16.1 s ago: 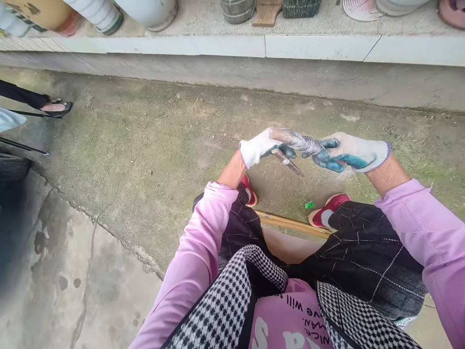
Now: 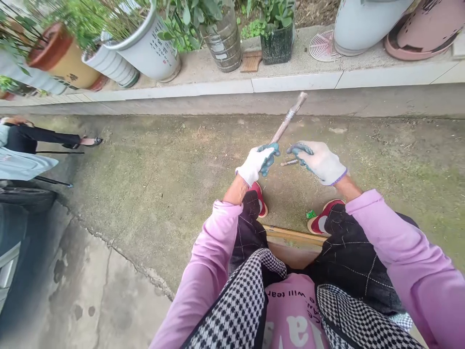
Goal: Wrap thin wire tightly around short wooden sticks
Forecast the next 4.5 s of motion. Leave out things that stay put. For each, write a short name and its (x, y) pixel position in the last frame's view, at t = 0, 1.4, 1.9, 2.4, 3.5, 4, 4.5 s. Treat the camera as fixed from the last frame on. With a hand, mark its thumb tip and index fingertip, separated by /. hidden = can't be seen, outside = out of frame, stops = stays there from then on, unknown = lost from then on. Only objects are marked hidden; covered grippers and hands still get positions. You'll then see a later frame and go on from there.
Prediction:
thick wooden stick: (282, 129) (287, 200) (272, 193) (283, 187) hidden (300, 217) (274, 204)
thin stick wound with wire: (292, 162) (307, 209) (298, 205) hidden (297, 200) stops
left hand: (279, 145)/(278, 155) (271, 206)/(273, 202) (267, 200)/(270, 198) (279, 210)/(280, 208) unknown
right hand: (290, 150)/(286, 156) (312, 179)/(310, 184) (285, 225)/(287, 222) unknown

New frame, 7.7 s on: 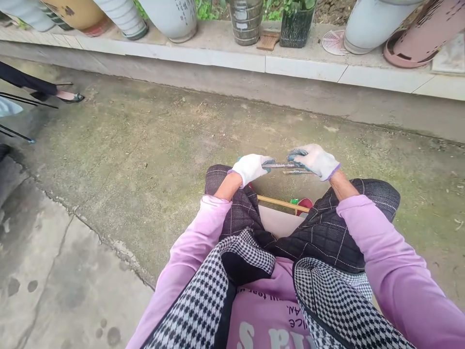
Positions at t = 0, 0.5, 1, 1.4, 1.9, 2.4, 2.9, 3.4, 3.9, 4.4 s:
thick wooden stick: (275, 166) (270, 151) (289, 165) (269, 155) (286, 151) (275, 175) (271, 170) (267, 165) (281, 149) (276, 169)
thin stick wound with wire: (298, 173) hidden hidden hidden hidden (294, 178) (298, 184) (294, 184) (288, 184) (295, 183)
left hand: (265, 171)/(272, 165) (266, 160)/(269, 151) (276, 177)/(282, 170) (262, 163)/(268, 153) (274, 168)/(278, 159) (266, 181)/(271, 178) unknown
right hand: (289, 160)/(289, 163) (279, 168)/(280, 171) (290, 159)/(296, 161) (278, 171)/(278, 175) (283, 163)/(287, 166) (288, 169)/(286, 172) (287, 166)/(289, 169) (283, 171)/(281, 174) (286, 169)/(285, 173) (293, 163)/(293, 166)

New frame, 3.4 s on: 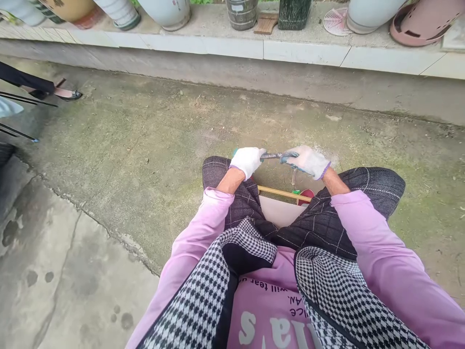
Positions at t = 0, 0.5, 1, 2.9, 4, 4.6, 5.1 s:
thick wooden stick: (267, 156) (281, 139) (277, 160) (260, 153) (275, 158) (264, 157) (276, 152)
left hand: (259, 161)/(264, 155) (273, 156)/(276, 147) (264, 168)/(277, 156) (256, 156)/(265, 149) (266, 162)/(277, 154) (258, 158)/(267, 156) (266, 158)/(276, 150)
right hand: (283, 162)/(281, 165) (286, 160)/(285, 164) (293, 153)/(293, 156) (277, 168)/(279, 171) (290, 151)/(292, 153) (281, 163)/(283, 168) (294, 143)/(294, 148)

